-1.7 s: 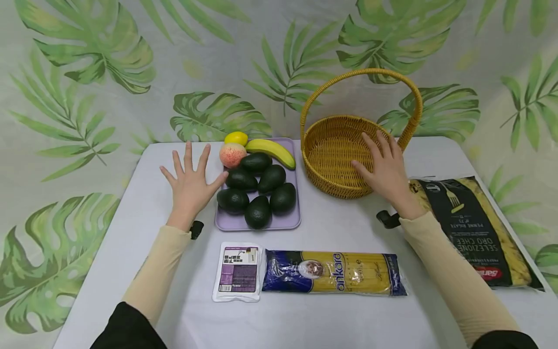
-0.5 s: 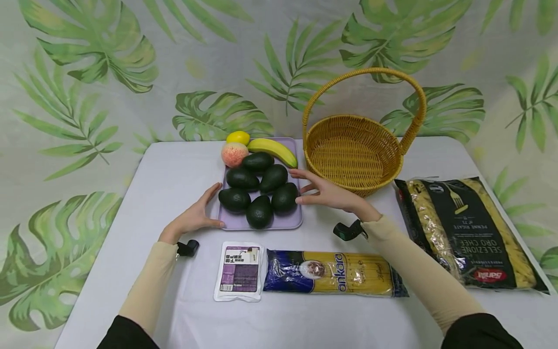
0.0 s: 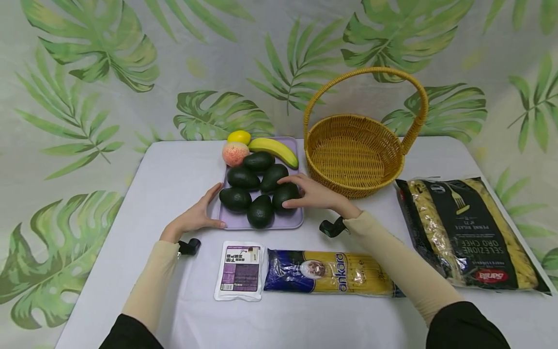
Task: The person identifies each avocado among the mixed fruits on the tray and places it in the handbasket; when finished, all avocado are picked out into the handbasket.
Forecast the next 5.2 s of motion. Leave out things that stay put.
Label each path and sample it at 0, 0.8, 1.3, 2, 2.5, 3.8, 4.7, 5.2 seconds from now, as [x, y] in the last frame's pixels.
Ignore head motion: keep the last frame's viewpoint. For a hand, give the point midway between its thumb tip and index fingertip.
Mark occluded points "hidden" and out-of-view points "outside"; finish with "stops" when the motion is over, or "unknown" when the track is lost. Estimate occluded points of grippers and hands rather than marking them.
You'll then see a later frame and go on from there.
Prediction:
dark green avocado: [286, 198] [292, 193] [307, 175] [336, 138] [333, 139] [322, 146] stops
dark green avocado: [235, 200] [235, 200] [235, 200] [235, 200] [235, 200] [235, 200] [235, 200] [233, 212]
right hand: [284, 193] [289, 191] [307, 170] [337, 134] [332, 135] [333, 141] [249, 204] [232, 219]

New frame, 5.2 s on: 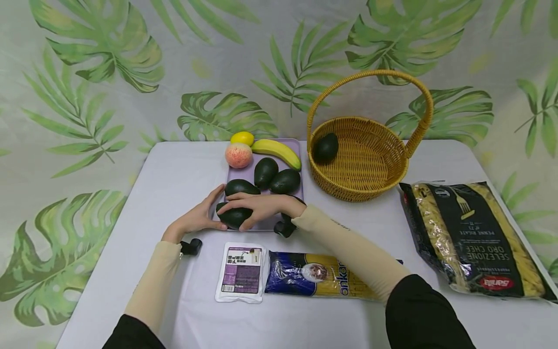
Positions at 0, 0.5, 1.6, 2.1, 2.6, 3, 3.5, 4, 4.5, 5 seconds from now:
dark green avocado: [235, 214] [241, 214] [282, 175] [347, 142] [367, 137] [359, 137] [350, 146] stops
right hand: [234, 220] [244, 219] [287, 170] [352, 136] [371, 130] [361, 131] [350, 140] [356, 134] [349, 139] [312, 178]

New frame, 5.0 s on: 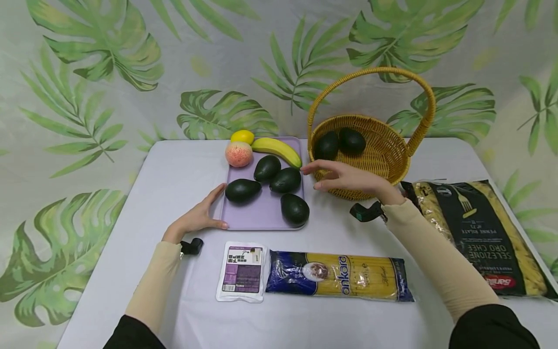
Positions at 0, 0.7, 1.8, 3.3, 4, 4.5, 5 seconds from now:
dark green avocado: [295, 209] [295, 210] [310, 184] [381, 142] [374, 153] stops
right hand: [313, 177] [291, 209] [311, 180] [377, 138] [373, 143] [373, 142] [328, 170]

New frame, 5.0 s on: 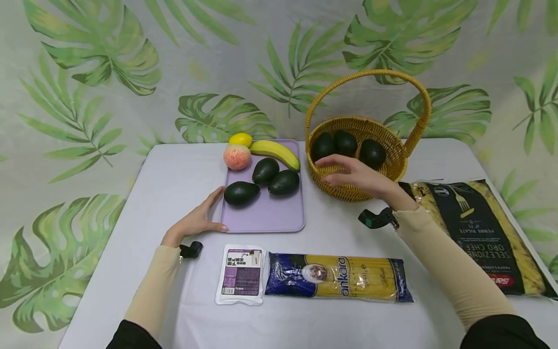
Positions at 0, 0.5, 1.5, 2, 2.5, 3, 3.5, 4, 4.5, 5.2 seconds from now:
dark green avocado: [283, 183] [283, 183] [283, 183] [294, 175] [344, 150] [347, 155] [334, 166] [333, 170] stops
right hand: [326, 171] [295, 176] [283, 175] [297, 167] [346, 140] [350, 145] [334, 159] [339, 156] [332, 150] [283, 165]

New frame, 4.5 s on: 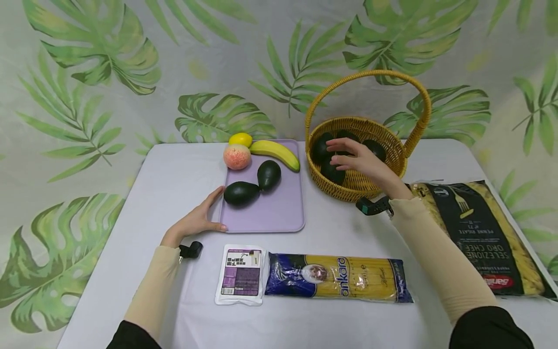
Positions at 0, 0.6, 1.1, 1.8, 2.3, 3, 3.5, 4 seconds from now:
dark green avocado: [269, 175] [269, 175] [269, 175] [274, 171] [315, 159] [370, 158] [363, 165] [357, 171]
right hand: [332, 151] [283, 165] [267, 167] [270, 166] [315, 152] [369, 150] [361, 160] [356, 165]

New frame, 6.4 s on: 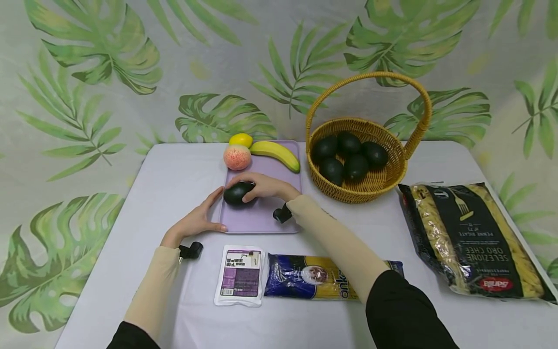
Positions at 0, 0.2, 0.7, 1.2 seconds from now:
dark green avocado: [241, 194] [241, 194] [274, 176] hidden
right hand: [240, 193] [241, 193] [273, 173] unknown

